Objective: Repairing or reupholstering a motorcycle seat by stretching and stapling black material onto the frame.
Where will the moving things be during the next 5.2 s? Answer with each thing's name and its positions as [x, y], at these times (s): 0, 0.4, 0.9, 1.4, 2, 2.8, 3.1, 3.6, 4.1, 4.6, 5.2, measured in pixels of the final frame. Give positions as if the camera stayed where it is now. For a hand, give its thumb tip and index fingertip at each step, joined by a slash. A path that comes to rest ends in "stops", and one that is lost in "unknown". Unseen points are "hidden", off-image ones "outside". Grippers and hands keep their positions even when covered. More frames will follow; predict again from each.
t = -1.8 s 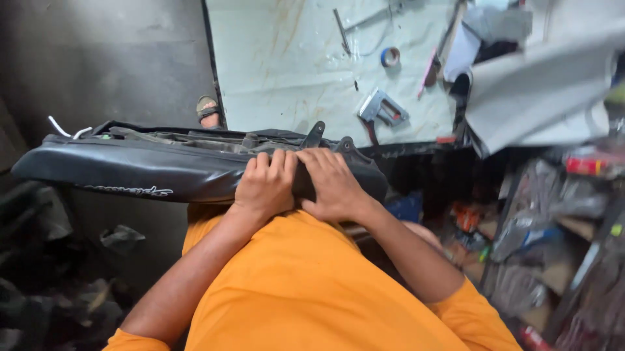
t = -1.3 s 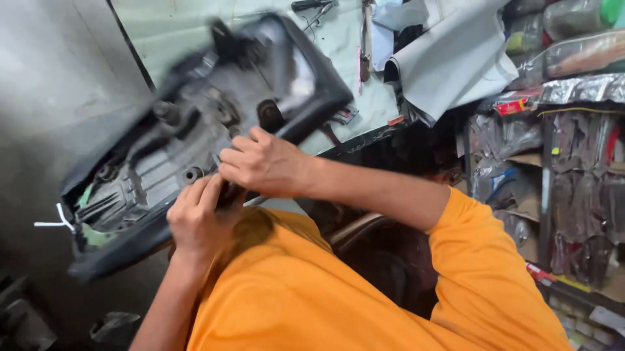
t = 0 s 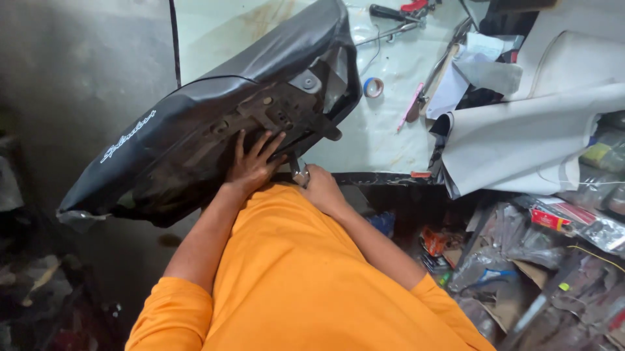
black motorcycle seat: [215, 122] [235, 156] [240, 123] [255, 132] [267, 116] [248, 89] [252, 73] [259, 97] [161, 134] [182, 90] [174, 105]
silver staple gun: [299, 171] [294, 174] [359, 192] [382, 88] stops
left hand: [276, 166]/[283, 156] [266, 172]/[267, 162] [286, 176]/[289, 164] [289, 178]/[303, 160] [198, 80]/[220, 88] [239, 20]/outside [224, 16]/[217, 4] outside [266, 59]/[247, 50] [285, 65]/[258, 38] [302, 72]/[260, 66]
right hand: [299, 181]/[304, 174] [295, 184]/[304, 177] [349, 191]/[350, 177] [335, 138]/[327, 139] [338, 122]/[319, 115] [302, 106]/[295, 54] [287, 102]/[263, 56] [322, 64]/[355, 46] [234, 164]/[235, 157] [247, 151]/[250, 120] [265, 126]/[297, 73]

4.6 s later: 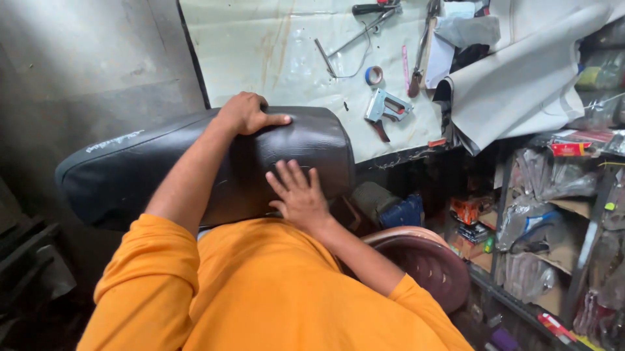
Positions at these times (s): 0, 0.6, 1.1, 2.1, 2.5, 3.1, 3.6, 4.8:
black motorcycle seat: [210, 168] [205, 181] [206, 185] [207, 217] [188, 229] [219, 234] [234, 234] [220, 241]
left hand: [289, 125]/[261, 111] [303, 127]/[268, 132] [297, 148]/[272, 125] [302, 176]/[266, 163] [315, 200]/[282, 162] [320, 216]/[304, 192] [325, 217]/[306, 206] [324, 209]/[313, 197]
right hand: [272, 205]/[270, 177] [283, 179]/[300, 129] [285, 169]/[304, 132] [290, 159]/[317, 148] [301, 187]/[327, 159] [317, 184]/[317, 192] [304, 201]/[310, 205] [286, 198]/[304, 199]

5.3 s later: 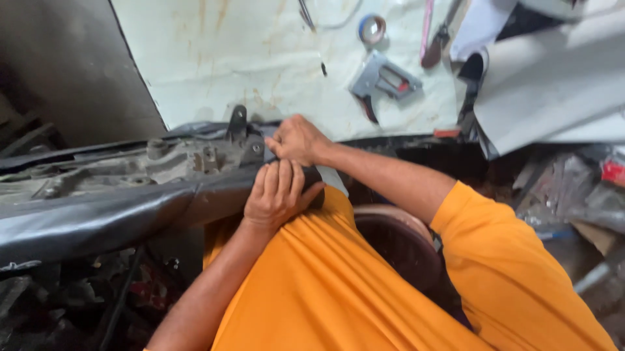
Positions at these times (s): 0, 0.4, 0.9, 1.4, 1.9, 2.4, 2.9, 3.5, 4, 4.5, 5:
black motorcycle seat: [146, 193] [137, 196] [146, 251] [245, 236] [224, 137] [233, 144] [202, 156] [162, 166] [206, 170] [289, 129] [339, 21]
silver staple gun: [383, 80] [383, 80] [383, 80] [383, 80] [383, 80] [432, 112] [354, 189] [329, 161] [381, 184] [385, 120] [385, 120]
left hand: [322, 181]/[292, 160] [325, 175]/[291, 151] [330, 213]/[291, 174] [302, 235]/[268, 222] [350, 153]/[346, 151] [326, 194]/[337, 153] [327, 175]/[336, 142] [185, 152]/[168, 129] [192, 110]/[186, 103] [233, 51]/[246, 76] [258, 41]/[256, 39]
right hand: [267, 139]/[286, 147] [272, 159]/[274, 156] [333, 202]/[340, 172] [337, 204]/[333, 193] [389, 128]/[435, 108] [401, 120]/[428, 92] [367, 190]/[363, 174] [336, 176]/[350, 171] [389, 195]/[391, 177] [333, 194]/[341, 173] outside

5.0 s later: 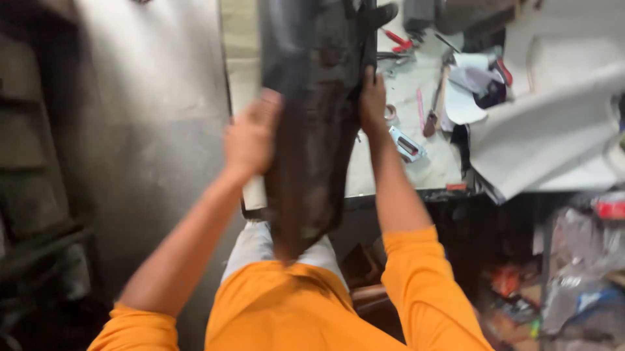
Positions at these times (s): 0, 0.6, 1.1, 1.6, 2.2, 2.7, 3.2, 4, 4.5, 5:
black motorcycle seat: [312, 107] [295, 219] [269, 223] [265, 226] [255, 229] [268, 232] [263, 232] [306, 208] [380, 168] [373, 125]
left hand: [274, 105]/[266, 114] [249, 190]/[232, 174] [204, 195]/[198, 186] [209, 190]/[205, 186] [205, 203]/[186, 188] [222, 207]/[193, 192] [224, 214]/[193, 196] [286, 218]/[256, 155] [308, 189]/[275, 157] [300, 152]/[265, 148]
right hand: [365, 78]/[364, 80] [339, 192]/[337, 197] [216, 179]/[238, 181] [213, 178]/[234, 192] [200, 184]/[223, 195] [208, 198]/[233, 202] [195, 188]/[223, 198] [249, 142]/[267, 149] [281, 142]/[301, 142] [292, 145]/[296, 129]

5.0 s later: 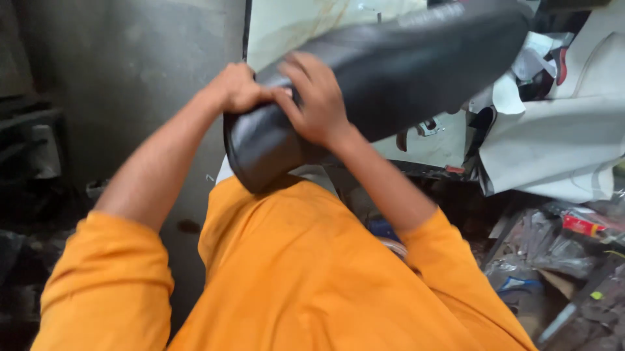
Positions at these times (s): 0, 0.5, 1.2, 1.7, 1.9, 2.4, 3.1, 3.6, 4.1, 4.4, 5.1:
black motorcycle seat: [376, 88] [363, 71] [347, 69] [368, 66] [367, 72] [454, 116] [399, 102] [420, 104] [418, 87] [408, 81] [397, 158]
silver staple gun: [422, 129] [422, 129] [422, 129] [422, 129] [422, 129] [422, 129] [454, 110] [467, 123] [383, 195] [376, 192] [351, 236]
left hand: [286, 105]/[246, 90] [271, 65]/[262, 92] [284, 122]/[233, 106] [279, 110]/[243, 93] [286, 108]/[258, 92] [342, 219]/[310, 204] [353, 188]/[350, 185] [360, 189]/[360, 181] [349, 179]/[361, 166] [345, 176]/[358, 165] [392, 206]/[398, 189]
right hand: [274, 100]/[282, 80] [289, 144]/[277, 115] [237, 98]/[253, 93] [276, 30]/[279, 17] [433, 106]/[428, 107] [401, 114]/[366, 101] [431, 125]/[440, 120] [452, 140]/[482, 126] [384, 214]/[387, 194] [378, 206]/[383, 197] [343, 226]/[346, 216]

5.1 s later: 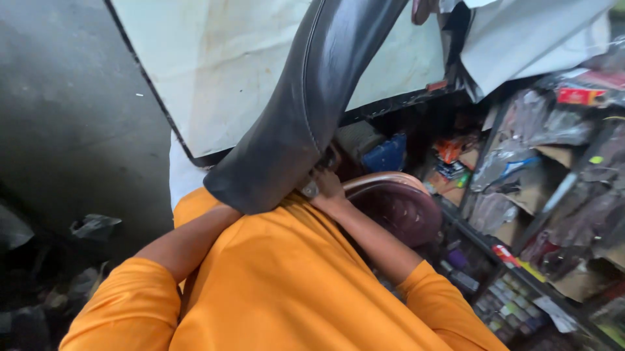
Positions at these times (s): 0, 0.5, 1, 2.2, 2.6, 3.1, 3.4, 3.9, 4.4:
black motorcycle seat: [317, 78] [333, 57] [314, 19] [346, 22] [351, 14] [345, 42] [342, 47] [329, 46] [343, 34]
silver staple gun: [311, 185] [334, 154] [393, 65] [461, 50] stops
left hand: [330, 133]/[332, 113] [317, 154]/[313, 145] [310, 135]/[294, 136] [361, 112]/[304, 88] [359, 19]/outside outside unknown
right hand: [303, 180]/[305, 171] [341, 169]/[342, 154] [371, 83]/[383, 72] [362, 122]/[384, 93] [351, 37]/outside outside outside [388, 37]/[366, 44] [367, 97]/[389, 79]

